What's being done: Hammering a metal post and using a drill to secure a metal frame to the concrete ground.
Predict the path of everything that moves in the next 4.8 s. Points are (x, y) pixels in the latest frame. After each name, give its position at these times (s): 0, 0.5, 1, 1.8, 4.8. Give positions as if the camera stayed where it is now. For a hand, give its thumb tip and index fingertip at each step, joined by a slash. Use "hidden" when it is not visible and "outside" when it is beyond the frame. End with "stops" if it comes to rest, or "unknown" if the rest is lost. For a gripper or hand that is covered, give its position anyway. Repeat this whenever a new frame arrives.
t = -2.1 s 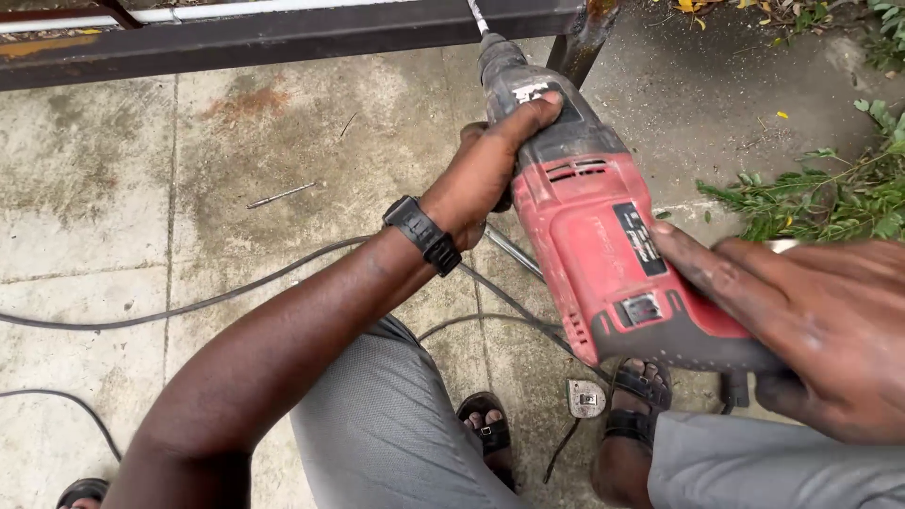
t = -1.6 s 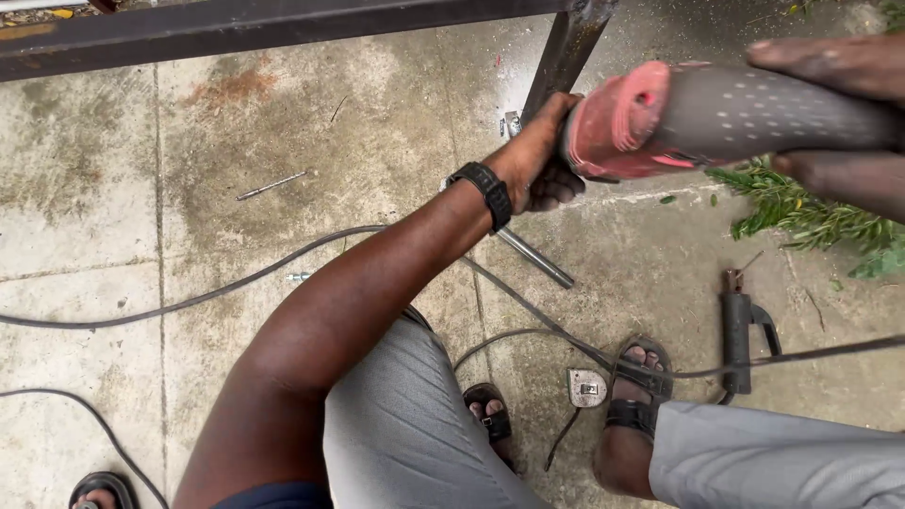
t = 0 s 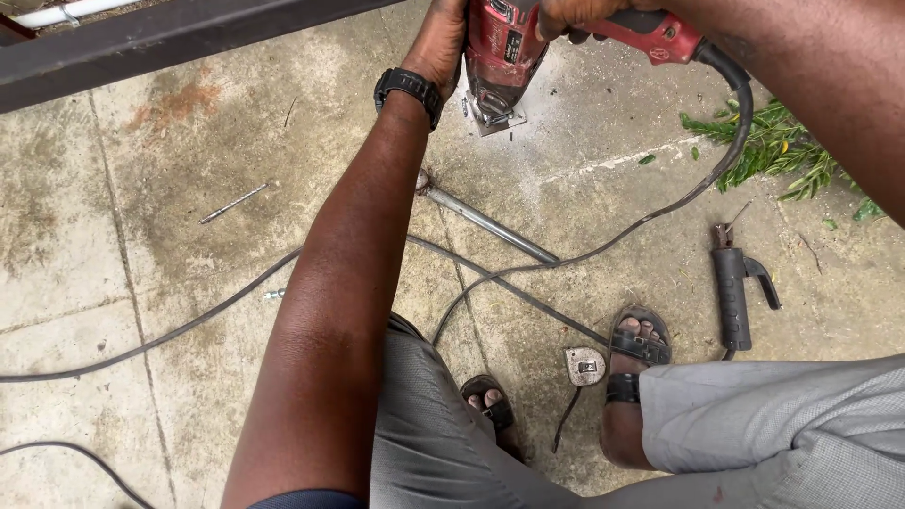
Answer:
red and black corded hammer drill: (506, 35) (515, 37) (516, 28) (519, 29) (526, 36)

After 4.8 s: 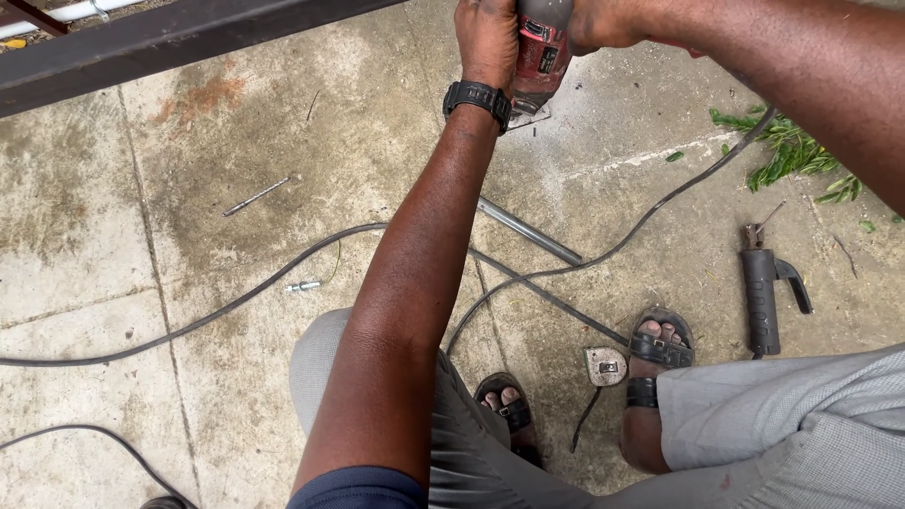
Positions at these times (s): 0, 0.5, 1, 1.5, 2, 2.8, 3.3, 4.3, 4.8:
red and black corded hammer drill: (542, 51) (541, 53) (539, 52) (539, 54) (539, 57) (536, 57) (527, 60) (518, 64) (517, 61)

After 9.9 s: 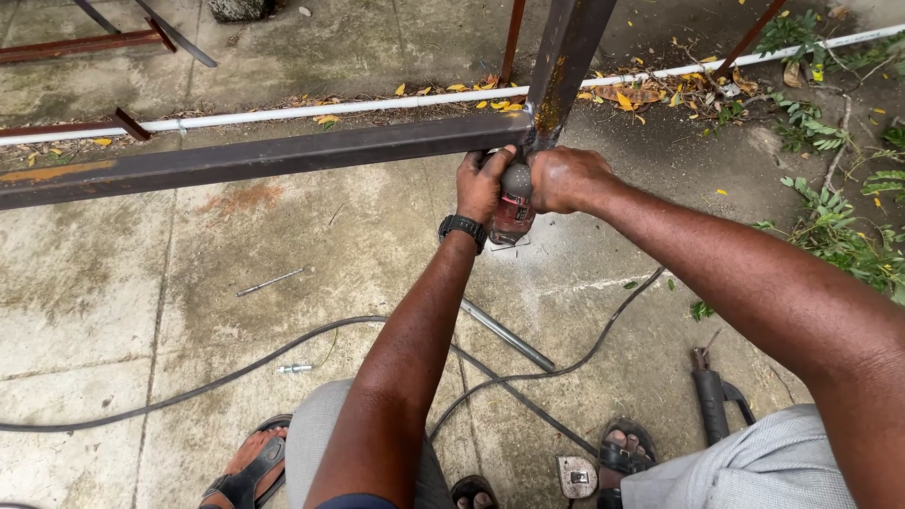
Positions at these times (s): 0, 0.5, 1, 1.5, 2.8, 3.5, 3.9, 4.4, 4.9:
left hand: (510, 150)/(502, 147) (508, 149)/(505, 147) (509, 155)/(516, 162) (507, 156)/(515, 164) stops

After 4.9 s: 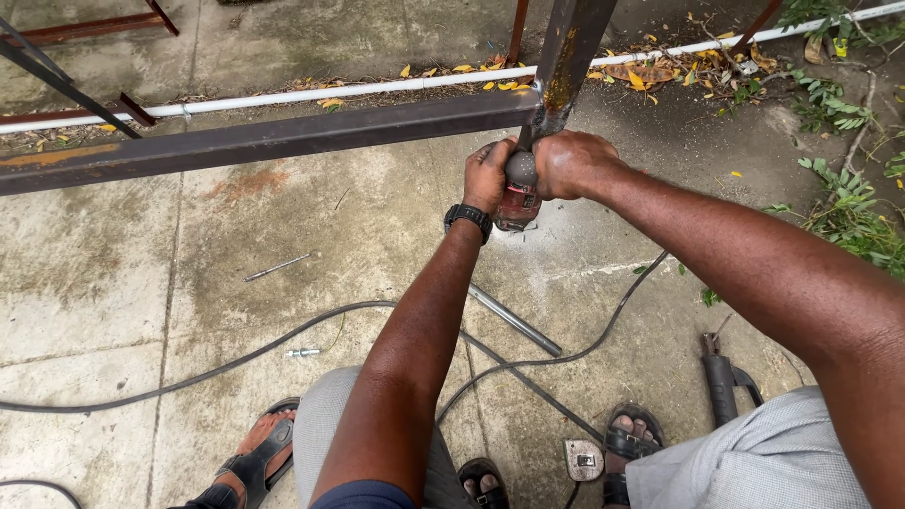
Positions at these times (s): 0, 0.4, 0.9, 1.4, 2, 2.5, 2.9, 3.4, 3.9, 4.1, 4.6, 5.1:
left hand: (510, 138)/(518, 150) (510, 140)/(518, 152) (512, 141)/(519, 152) (509, 141)/(518, 149) (509, 141)/(518, 152) (507, 142)/(516, 153) (508, 141)/(517, 152) (508, 141)/(516, 153) (506, 151)/(508, 156) (509, 151)/(516, 160) (508, 153)/(517, 165) (504, 110)/(519, 128)
right hand: (551, 199)/(551, 173) (553, 198)/(552, 172) (554, 198)/(554, 173) (553, 198)/(555, 176) (553, 198)/(553, 176) (552, 199)/(555, 179) (551, 199)/(555, 177) (550, 200)/(554, 179) (543, 196)/(550, 180) (545, 198)/(551, 179) (542, 206)/(556, 193) (535, 187)/(557, 171)

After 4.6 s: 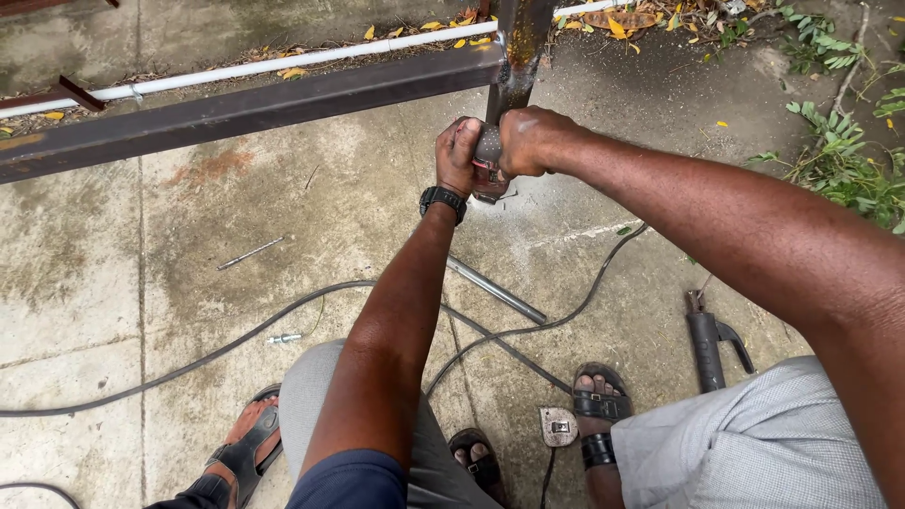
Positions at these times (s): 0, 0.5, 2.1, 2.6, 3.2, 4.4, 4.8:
red and black corded hammer drill: (489, 168) (490, 154) (512, 131) (507, 148) (494, 146) (483, 162) (483, 161)
left hand: (473, 123)/(485, 134) (462, 75)/(483, 94) unknown
right hand: (511, 177)/(525, 162) (501, 158)/(523, 139) (551, 157)/(560, 127) (546, 159)/(531, 114) (523, 156)/(512, 121) (510, 171)/(508, 137) (510, 171)/(510, 136)

